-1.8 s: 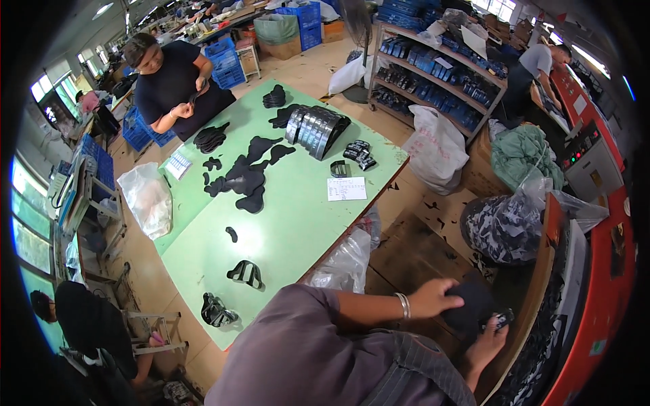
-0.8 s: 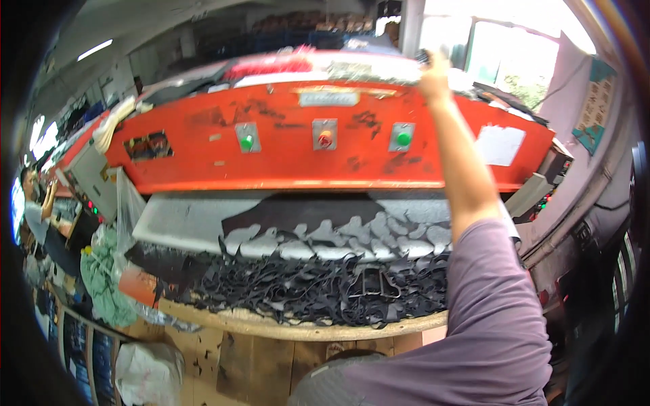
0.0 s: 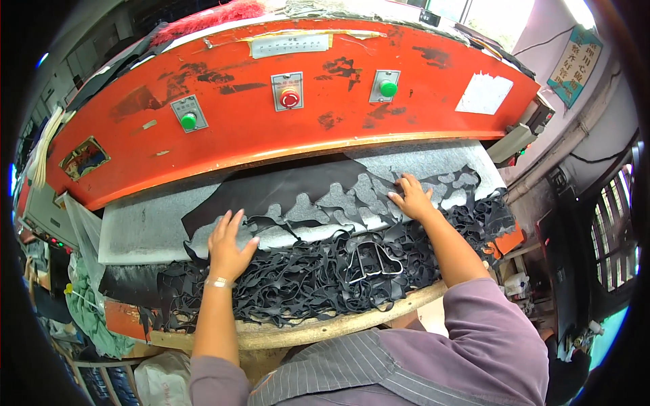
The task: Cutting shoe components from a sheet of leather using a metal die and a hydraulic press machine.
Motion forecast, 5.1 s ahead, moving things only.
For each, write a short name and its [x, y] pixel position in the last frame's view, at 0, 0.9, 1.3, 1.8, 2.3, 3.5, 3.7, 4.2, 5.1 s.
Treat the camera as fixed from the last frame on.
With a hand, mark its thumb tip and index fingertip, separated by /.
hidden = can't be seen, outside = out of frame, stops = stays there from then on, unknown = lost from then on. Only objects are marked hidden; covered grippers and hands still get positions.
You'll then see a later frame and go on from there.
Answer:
large winged metal cutting die: [373, 261] [373, 261] [386, 263] [270, 228] [234, 222] [234, 220] [219, 225] stops
black leather sheet: [300, 190] [298, 208] [292, 210] stops
left hand: [256, 244]/[241, 215] [202, 259]/[194, 256] [202, 242]/[192, 233] [223, 249]/[220, 231] [212, 230]/[214, 206] [216, 219]/[229, 204] [203, 212]/[208, 206] [187, 183]/[182, 203] [214, 294]/[209, 287]
right hand: [388, 197]/[397, 182] [400, 279]/[399, 238] [392, 287]/[399, 269] [282, 248]/[284, 226] [264, 240]/[261, 204] [266, 238]/[264, 211] [308, 206]/[328, 174] [417, 109]/[442, 97] [247, 301]/[237, 284]

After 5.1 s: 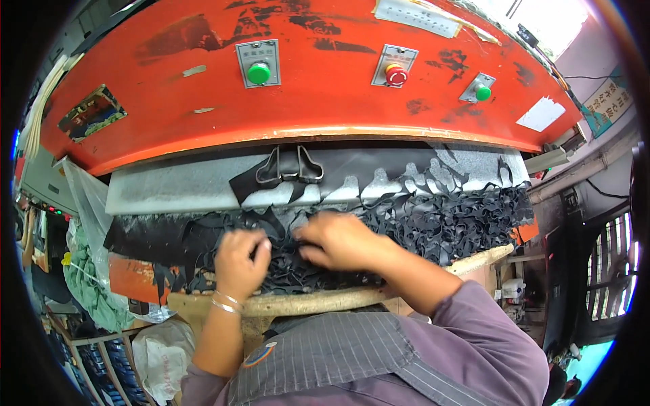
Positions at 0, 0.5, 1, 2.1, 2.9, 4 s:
large winged metal cutting die: [288, 166] [322, 153] [332, 162] [340, 205] [340, 205] [374, 158]
sliding press table with cutting board: [320, 211] [320, 211] [320, 211] [320, 211] [330, 209] [342, 209]
left hand: [270, 247]/[263, 239] [285, 190]/[281, 168] [307, 176]/[304, 160] [270, 128]/[262, 138] [316, 284]/[308, 287] [383, 214]/[374, 201]
right hand: [310, 255]/[300, 236] [316, 155]/[321, 127] [346, 198]/[347, 160] [511, 108]/[537, 112] [339, 298]/[339, 281] [376, 194]/[380, 155]

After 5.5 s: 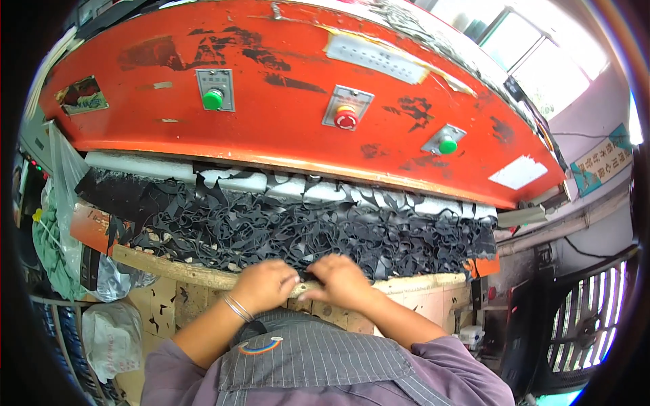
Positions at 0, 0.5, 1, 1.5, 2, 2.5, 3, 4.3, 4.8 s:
large winged metal cutting die: hidden [320, 156] [337, 137] [356, 152] [355, 149] [354, 156] hidden [373, 149] [331, 245]
sliding press table with cutting board: [289, 218] [305, 206] [302, 211] stops
left hand: [293, 276]/[289, 274] [298, 275]/[287, 275] [315, 194]/[310, 178] [350, 206]/[344, 189] [349, 206]/[342, 182] [275, 115]/[273, 115] [293, 246]/[284, 250] [319, 199]/[319, 170] [318, 243]/[312, 223]
right hand: [309, 288]/[316, 265] [307, 272]/[310, 259] [331, 146]/[342, 130] [352, 189]/[361, 158] [353, 190]/[363, 161] [424, 126]/[446, 113] [347, 241]/[354, 225] [362, 156]/[369, 152] [329, 250]/[320, 239]

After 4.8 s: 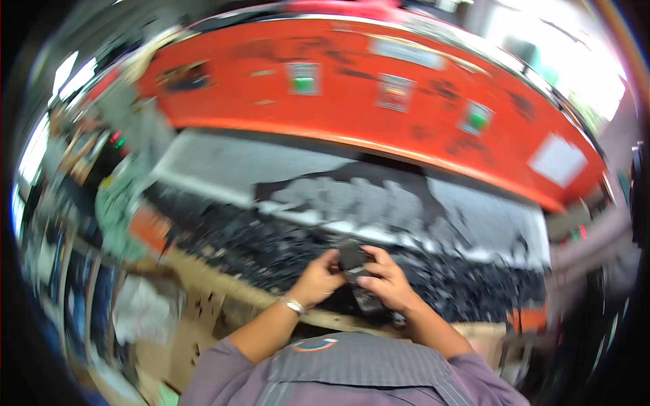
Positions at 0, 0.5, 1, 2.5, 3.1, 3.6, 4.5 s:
large winged metal cutting die: [360, 274] [326, 282] hidden [307, 355] [403, 280] [421, 295] [421, 295]
small metal cutting die: [546, 97] [546, 97] [546, 97] [546, 97] [546, 97] [530, 66] [322, 167]
black leather sheet: [366, 181] [366, 181] [366, 181] [366, 181] [366, 181] [366, 181] [338, 197]
stack of black cut leather pieces: [348, 258] [210, 324] [233, 333] hidden hidden hidden hidden
left hand: [352, 271]/[351, 251] [212, 335]/[214, 322] [226, 345]/[233, 334] [215, 356]/[219, 351] [354, 264]/[352, 246] [354, 299]/[352, 282] [264, 192]/[260, 179]
right hand: [359, 280]/[355, 268] [340, 295]/[339, 280] [379, 250]/[372, 241] [350, 296]/[318, 344] [405, 301]/[408, 290] [501, 75]/[510, 66] [340, 183]/[336, 158]

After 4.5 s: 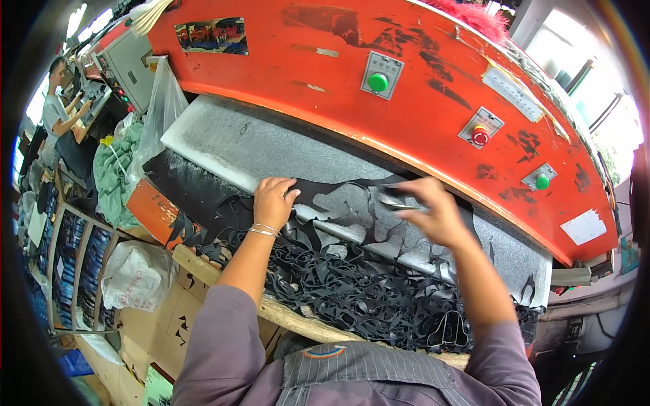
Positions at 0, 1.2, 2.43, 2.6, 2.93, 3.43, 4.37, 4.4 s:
small metal cutting die: [394, 199] [307, 187] [301, 187] [301, 187] [301, 187] [301, 187] [453, 202] [457, 209]
sliding press table with cutting board: [335, 239] [335, 239] [335, 239] [335, 239] [338, 248] [343, 245] [369, 235] [369, 235]
left hand: [297, 195]/[294, 178] [290, 205]/[278, 177] [376, 201]/[371, 201] [375, 185]/[362, 190] [303, 306]/[294, 305] [296, 308]/[289, 303] [281, 182]/[277, 168] [294, 183]/[291, 169]
right hand: [402, 215]/[404, 185] [318, 196]/[304, 172] [574, 241]/[582, 242] [571, 249]/[580, 248] [560, 258]/[574, 252] [311, 280]/[306, 258] [441, 209]/[451, 194] [448, 215]/[458, 200]

